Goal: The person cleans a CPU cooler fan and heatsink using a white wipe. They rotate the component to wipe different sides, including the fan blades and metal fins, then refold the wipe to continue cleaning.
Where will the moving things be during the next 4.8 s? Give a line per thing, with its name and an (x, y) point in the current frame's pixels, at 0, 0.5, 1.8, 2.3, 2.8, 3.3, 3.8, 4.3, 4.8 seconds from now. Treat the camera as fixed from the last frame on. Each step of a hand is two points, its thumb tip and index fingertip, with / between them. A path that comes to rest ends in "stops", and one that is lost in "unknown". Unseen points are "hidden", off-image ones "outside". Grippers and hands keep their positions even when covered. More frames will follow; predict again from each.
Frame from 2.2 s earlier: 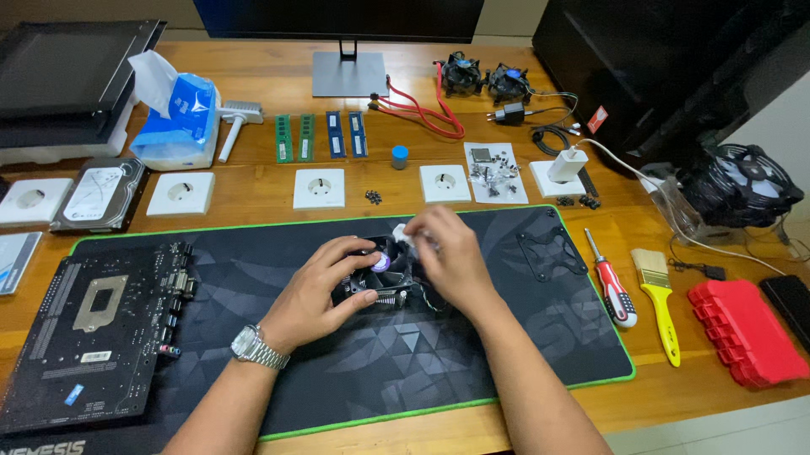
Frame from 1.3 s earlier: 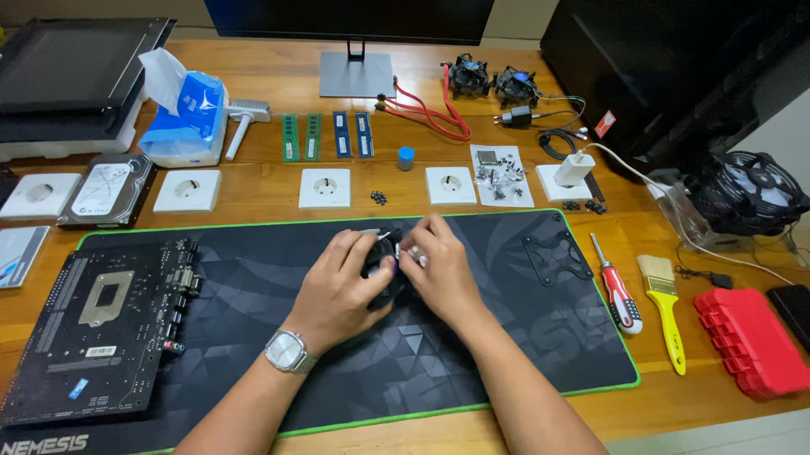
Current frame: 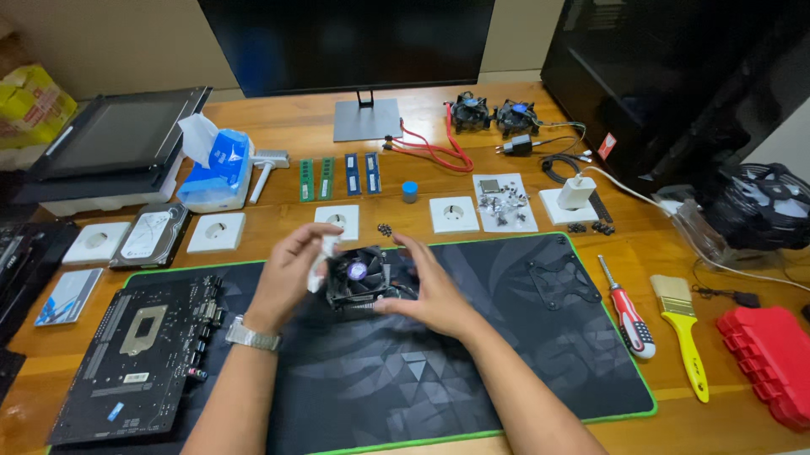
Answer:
black CPU cooler fan with heatsink: (358, 278) (374, 291) (374, 300) stops
white wipe: (321, 259) (343, 257) (394, 281) (400, 293) (408, 264) (393, 212) (383, 208) (375, 209) (373, 198)
left hand: (323, 243)/(342, 218) (338, 245)/(348, 243) (388, 271)/(385, 271) (396, 281)/(389, 262) (398, 264)/(396, 254) (371, 189)/(373, 179) (363, 195)/(363, 186) (343, 192)/(357, 176) (367, 201)/(364, 181)
right hand: (376, 306)/(394, 235) (372, 331)/(381, 256) (395, 278)/(402, 275) (393, 297)/(398, 245) (401, 252)/(408, 244) (396, 197)/(397, 184) (398, 192)/(393, 190) (404, 190)/(390, 173) (408, 195)/(382, 179)

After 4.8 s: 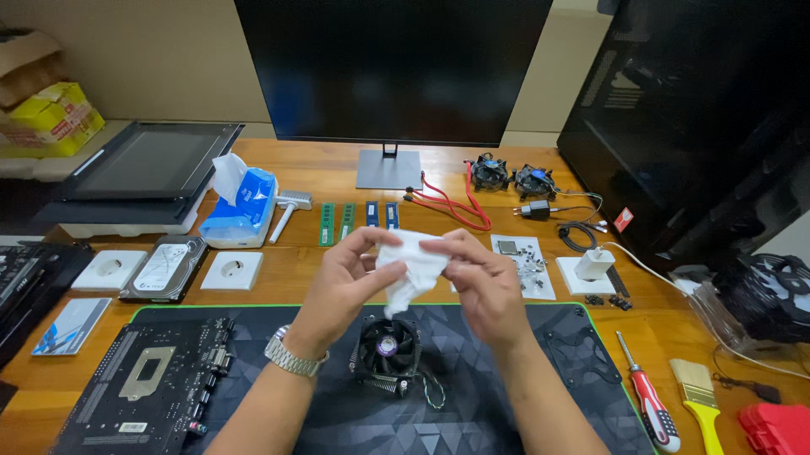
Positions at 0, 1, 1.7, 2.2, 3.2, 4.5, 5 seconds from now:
white wipe: (410, 265) (424, 255) (410, 251) (406, 266) (408, 266) (411, 263) (409, 258)
left hand: (404, 268)/(402, 247) (420, 273)/(397, 225) (410, 248)/(413, 251) (405, 256)/(401, 249) (402, 264)/(399, 226) (397, 265)/(400, 251) (402, 271)/(399, 249)
right hand: (447, 266)/(421, 247) (414, 276)/(423, 243) (427, 259)/(436, 256) (429, 262)/(426, 246) (414, 268)/(417, 241) (426, 273)/(419, 256) (422, 271)/(425, 245)

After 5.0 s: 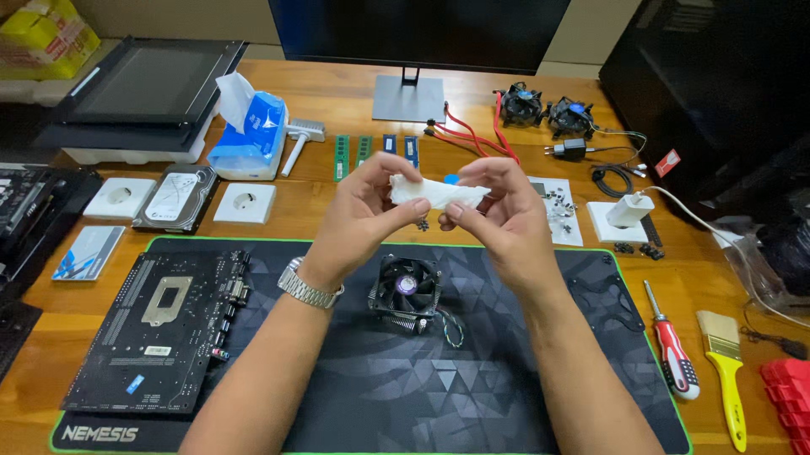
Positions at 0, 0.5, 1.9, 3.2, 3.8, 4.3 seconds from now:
left hand: (428, 208)/(425, 182) (435, 202)/(435, 197) (431, 210)/(435, 198) (460, 233)/(455, 195) (428, 206)/(433, 192) (433, 209)/(441, 195)
right hand: (450, 208)/(455, 180) (430, 222)/(438, 199) (439, 215)/(438, 206) (447, 211)/(462, 198) (435, 225)/(431, 219) (452, 212)/(442, 216)

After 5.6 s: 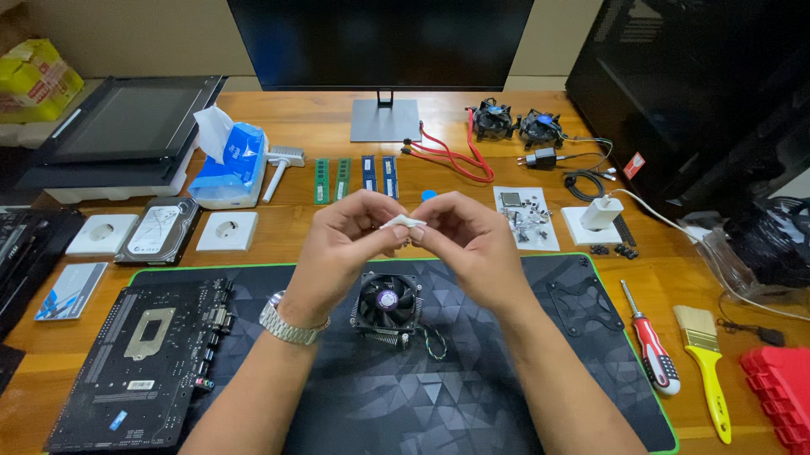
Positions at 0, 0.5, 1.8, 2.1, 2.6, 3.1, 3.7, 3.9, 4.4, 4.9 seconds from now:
black CPU cooler fan with heatsink: (386, 307) (386, 307) (386, 307) (386, 307) (386, 307) (386, 307) (386, 307) (387, 310) (385, 301) (369, 280)
white wipe: (404, 224) (399, 232) (409, 229) (419, 219) (422, 226) (411, 245) (412, 255) (429, 254) (449, 259) (435, 270)
left hand: (411, 234)/(411, 214) (417, 248)/(413, 216) (409, 224)/(409, 222) (401, 216)/(401, 213) (402, 224)/(410, 218) (399, 243)/(392, 248) (398, 256)/(403, 254) (393, 364)/(376, 263) (386, 342)/(383, 272) (377, 316)/(382, 280)
right hand: (409, 230)/(410, 218) (423, 229)/(413, 229) (410, 233)/(411, 220) (394, 233)/(401, 211) (417, 225)/(412, 217) (397, 247)/(393, 232) (423, 260)/(412, 246) (437, 257)/(425, 242) (443, 260)/(439, 243) (431, 274)/(434, 262)

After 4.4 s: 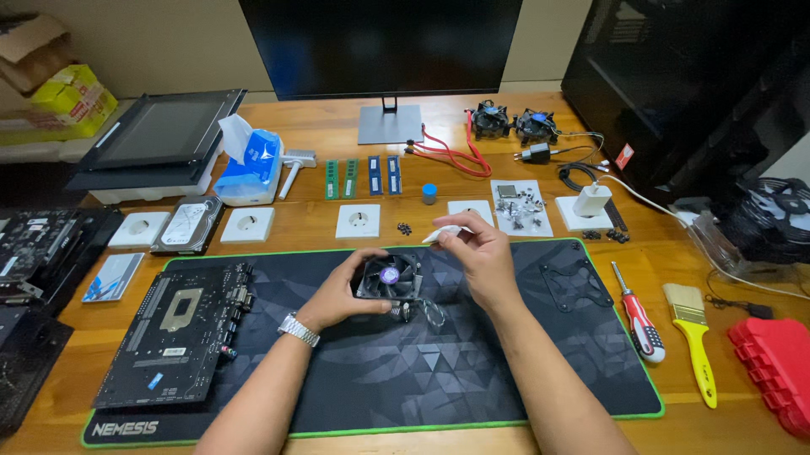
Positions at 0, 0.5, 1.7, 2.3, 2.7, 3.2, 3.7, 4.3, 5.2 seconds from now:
black CPU cooler fan with heatsink: (389, 281) (373, 259) (383, 252) (384, 255) (383, 259) (371, 236) (344, 150) (357, 165) (355, 229)
white wipe: (442, 234) (430, 245) (413, 261) (424, 261) (425, 263) (403, 240) (388, 145) (402, 149) (397, 201)
left hand: (390, 315)/(387, 253) (380, 290)/(383, 255) (384, 282)/(398, 274) (398, 278)/(406, 281) (401, 273)/(412, 283) (397, 258)/(375, 228) (358, 147)/(246, 117) (376, 174)/(311, 125) (371, 246)/(336, 218)
right hand: (437, 235)/(433, 220) (427, 249)/(429, 238) (417, 262)/(416, 255) (425, 263)/(424, 259) (428, 267)/(427, 263) (404, 240)/(408, 232) (392, 147)/(398, 138) (419, 149)/(424, 141) (400, 203)/(402, 197)

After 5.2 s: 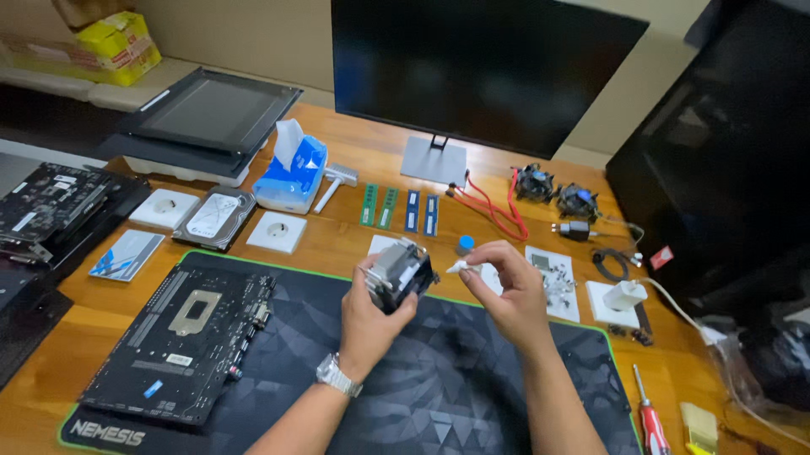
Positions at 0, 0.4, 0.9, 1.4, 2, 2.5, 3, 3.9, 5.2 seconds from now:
black CPU cooler fan with heatsink: (399, 274) (381, 270) (384, 274) (378, 267) (392, 279) (393, 281) (408, 301) (418, 313) (421, 316)
white wipe: (459, 267) (435, 274) (435, 271) (422, 276) (433, 270) (435, 269) (413, 280) stops
left hand: (414, 299)/(384, 260) (403, 290)/(367, 249) (408, 295)/(373, 249) (401, 286)/(361, 254) (392, 275)/(386, 269) (383, 274)/(395, 281) (416, 290)/(406, 285) (424, 302)/(412, 300) (424, 305)/(416, 299)
right hand: (462, 270)/(466, 265) (435, 279)/(438, 273) (440, 278)/(440, 273) (426, 285)/(427, 283) (439, 280)/(439, 279) (442, 277)/(452, 272) (420, 289)/(421, 291) (427, 286)/(430, 293) (428, 283)/(426, 292)

